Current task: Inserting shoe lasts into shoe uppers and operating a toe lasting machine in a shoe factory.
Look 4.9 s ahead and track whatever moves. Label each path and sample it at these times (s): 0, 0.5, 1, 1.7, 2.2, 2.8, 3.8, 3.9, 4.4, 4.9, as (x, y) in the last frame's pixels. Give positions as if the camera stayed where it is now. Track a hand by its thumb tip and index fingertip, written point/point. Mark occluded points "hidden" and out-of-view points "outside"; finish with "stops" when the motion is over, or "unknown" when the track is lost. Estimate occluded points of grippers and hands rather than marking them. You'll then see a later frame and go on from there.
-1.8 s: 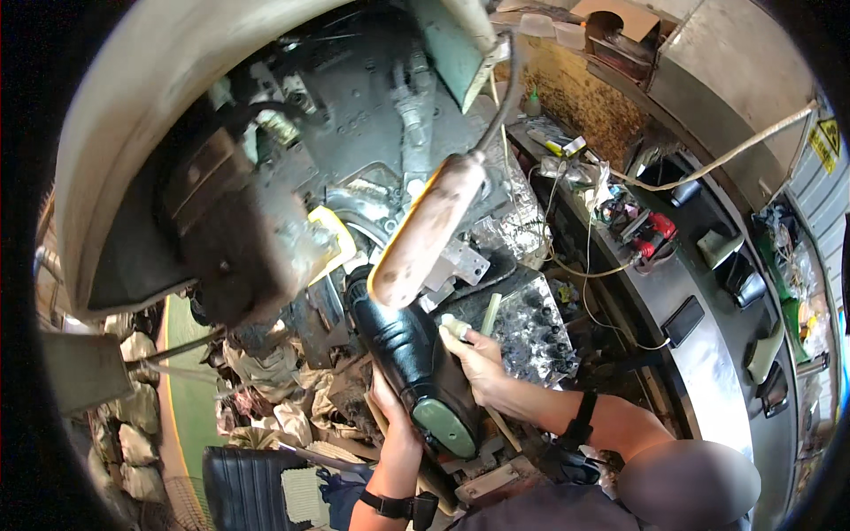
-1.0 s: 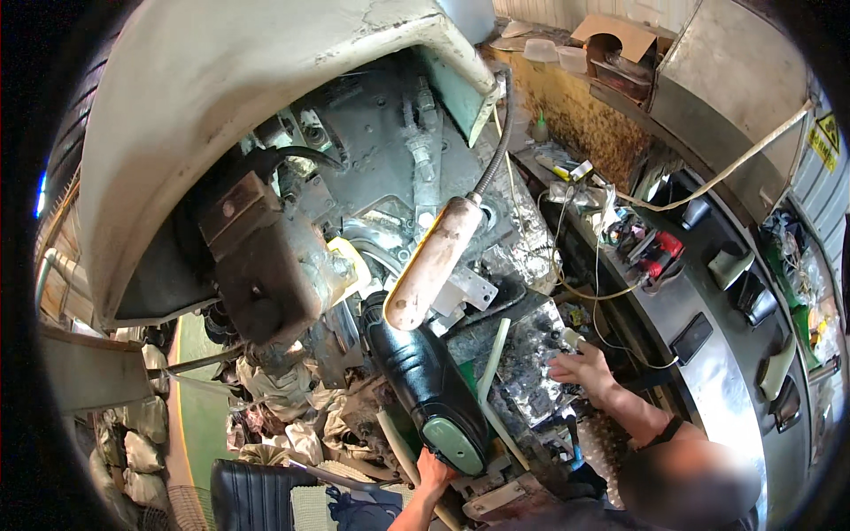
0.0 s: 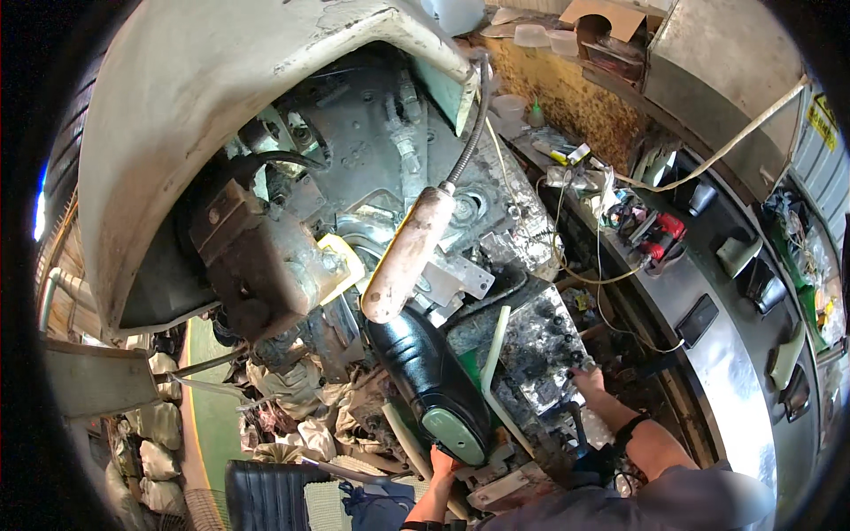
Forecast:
black leather boot on last: hidden hidden hidden outside (557, 455) (711, 434) hidden hidden hidden hidden
black leather shoe upper: (796, 392) (796, 392) (796, 392) (796, 392) (796, 392) (796, 392) (790, 388) (786, 401) (725, 488) (741, 479)
pale green shoe last: (786, 357) (786, 357) (786, 357) (786, 357) (786, 357) (786, 357) (786, 357) (786, 357) (785, 366) (769, 409)
left hand: (449, 439)/(454, 435) (444, 439)/(447, 431) (443, 440)/(441, 432) outside/(326, 513) (524, 504)/(505, 467) (703, 388)/(691, 393) (694, 398)/(687, 392) (708, 387)/(705, 383) (767, 391)/(783, 356) (733, 439)/(748, 446)
right hand: (575, 382)/(581, 363) (578, 363)/(591, 343) (590, 353)/(616, 330) (559, 419)/(558, 386) (598, 528)/(631, 465) (744, 460)/(754, 445) (791, 401)/(798, 414) (789, 416)/(799, 427) (720, 528)/(716, 530) (729, 528)/(732, 516)

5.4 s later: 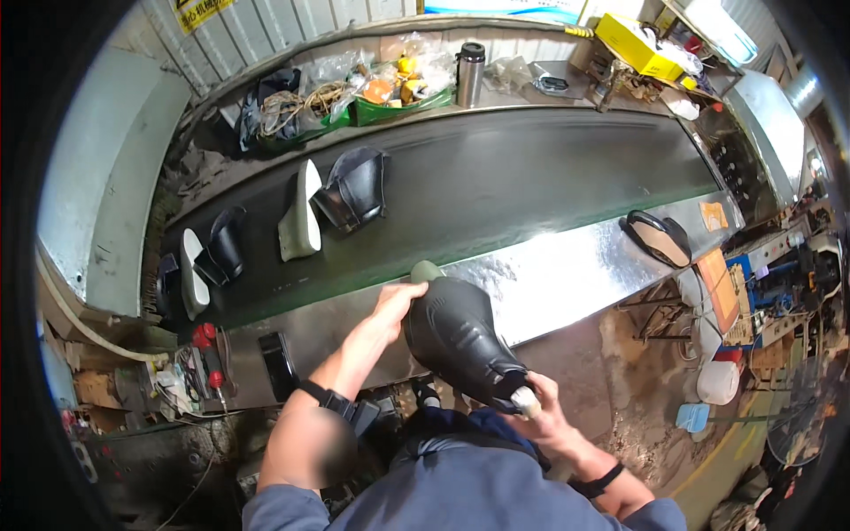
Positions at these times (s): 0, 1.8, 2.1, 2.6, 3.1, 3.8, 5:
black leather shoe upper: (462, 342) (355, 489) outside outside outside outside outside
pale green shoe last: (426, 273) (431, 528) outside outside outside stops
left hand: (421, 278)/(427, 286) (261, 478)/(269, 473) outside outside outside outside outside
right hand: (505, 407)/(520, 382) (358, 445)/(339, 420) outside outside outside outside outside

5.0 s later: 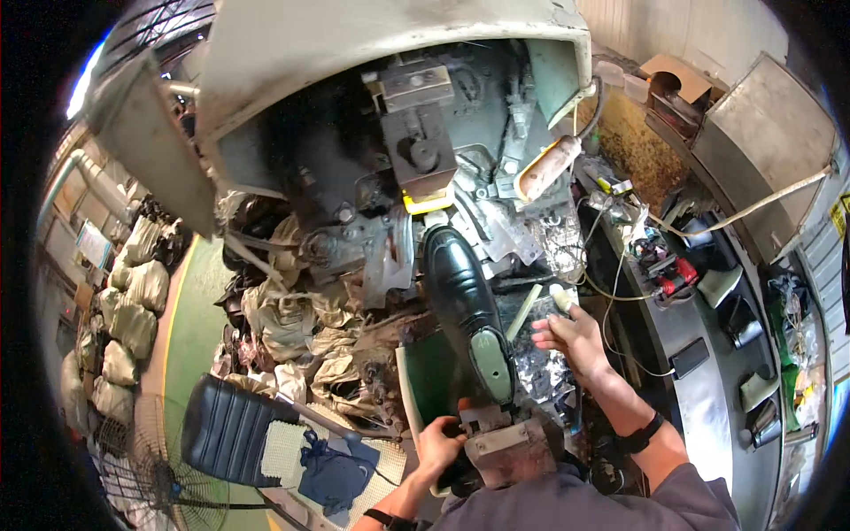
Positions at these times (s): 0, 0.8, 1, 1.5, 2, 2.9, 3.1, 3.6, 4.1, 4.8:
black leather boot on last: hidden (469, 482) (553, 476) (713, 475) (729, 466) outside stops
black leather shoe upper: (762, 423) (762, 423) (762, 423) (762, 423) (762, 423) (754, 439) (756, 444) (702, 512) (701, 517) (704, 481)
pale green shoe last: (757, 390) (757, 390) (757, 390) (757, 390) (757, 390) (757, 390) (757, 390) (761, 408) (756, 425) (739, 431)
left hand: (466, 436)/(451, 420) (326, 497)/(410, 453) (482, 518)/(556, 464) (736, 438)/(744, 431) (708, 410)/(696, 412) (667, 404)/(667, 398) (668, 404)/(668, 399) (735, 436)/(747, 405) (732, 422)/(752, 420) (733, 436)/(725, 440)
right hand: (553, 319)/(555, 303) (529, 508)/(520, 512) (560, 502)/(565, 508) (652, 515)/(676, 508) (723, 489)/(737, 479) (744, 453)/(739, 477) (755, 455)/(749, 476) outside outside (688, 530)/(705, 527)

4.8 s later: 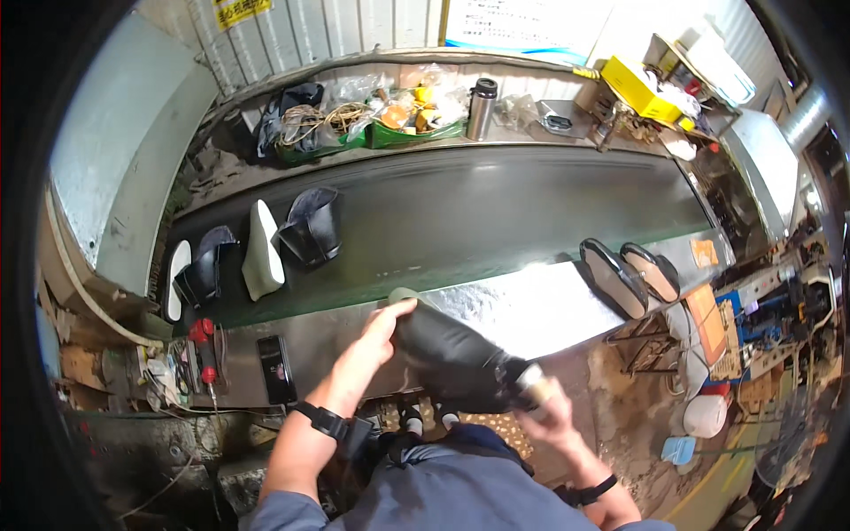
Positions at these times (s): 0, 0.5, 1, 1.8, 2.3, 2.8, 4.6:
black leather shoe upper: (458, 356) (447, 348) (450, 354) (355, 448) outside outside hidden
pale green shoe last: (402, 296) (475, 384) (491, 398) (446, 481) outside outside hidden
left hand: (409, 299)/(414, 307) (391, 298)/(392, 308) (429, 312)/(405, 304) (266, 435)/(256, 426) outside outside unknown
right hand: (518, 407)/(527, 383) (468, 412)/(513, 357) (491, 425)/(492, 373) (364, 419)/(352, 390) outside outside (324, 446)/(322, 440)

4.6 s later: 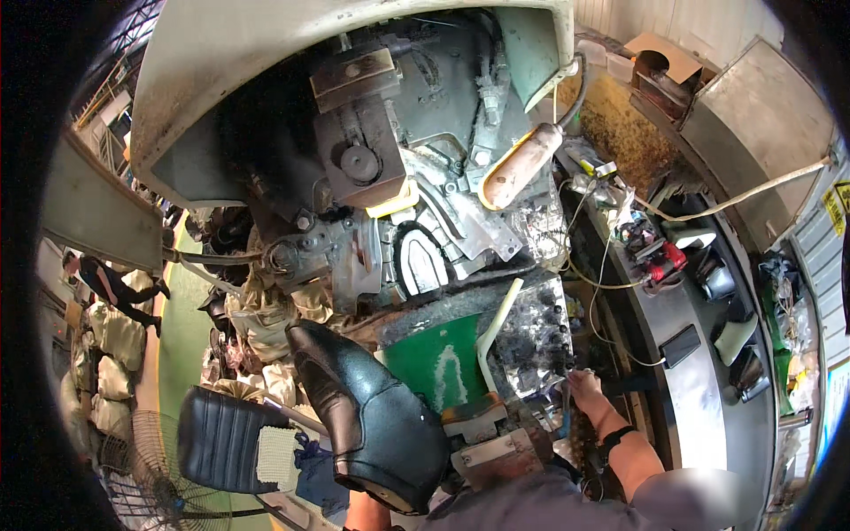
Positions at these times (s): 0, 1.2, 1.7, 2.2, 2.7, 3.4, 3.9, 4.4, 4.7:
black leather shoe upper: hidden hidden (456, 357) (560, 374) (505, 378) (438, 330) (425, 305) (427, 300) (429, 307)
pale green shoe last: hidden hidden (508, 500) (617, 436) (567, 453) (476, 414) (450, 382) (456, 386) (457, 389)
right hand: (569, 374)/(568, 370) (589, 344)/(593, 335) (517, 364)/(502, 345) (610, 423)/(592, 413) (540, 384)/(517, 373) (490, 326)/(477, 321) (472, 308)/(462, 303) (468, 306)/(462, 296) (468, 301)/(457, 299)

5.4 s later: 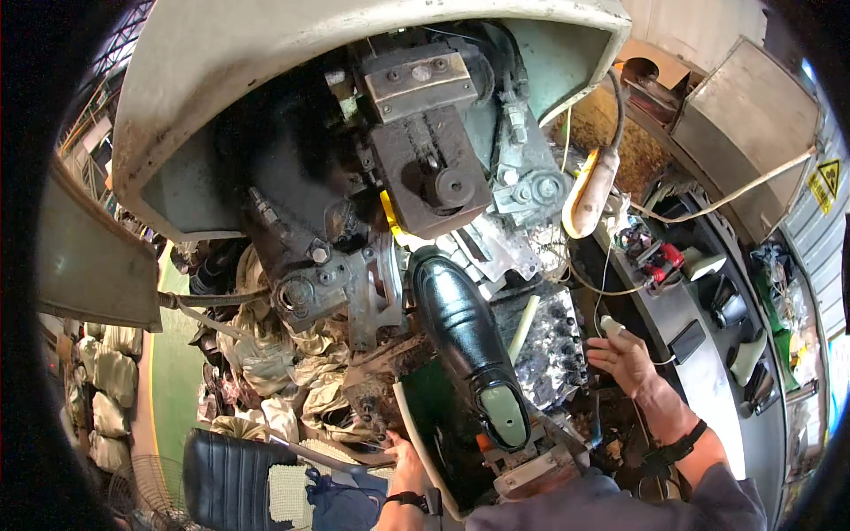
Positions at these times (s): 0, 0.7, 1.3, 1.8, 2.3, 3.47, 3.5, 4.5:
black leather shoe upper: hidden hidden (409, 510) (542, 435) (668, 428) (720, 515) stops
pale green shoe last: hidden hidden hidden (646, 515) (717, 437) hidden hidden hidden
black leather shoe upper: (760, 389) (760, 389) (760, 389) (760, 389) (760, 389) (766, 436) (762, 442) (740, 493)
pale green shoe last: (748, 357) (748, 357) (748, 357) (748, 357) (748, 357) (748, 357) (748, 357) (761, 423)
left hand: (388, 436)/(398, 439) (472, 426)/(448, 416) outside/(330, 498) (544, 477)/(524, 427) (681, 386)/(677, 392) (698, 401)/(694, 397) (705, 400)/(702, 396) (722, 433)/(743, 438)
right hand: (612, 328)/(604, 326) (597, 335)/(586, 320) (577, 420)/(577, 358) (609, 516)/(643, 445) (724, 456)/(735, 441) (760, 464)/(761, 471) (753, 476)/(753, 483) outside/(709, 527)

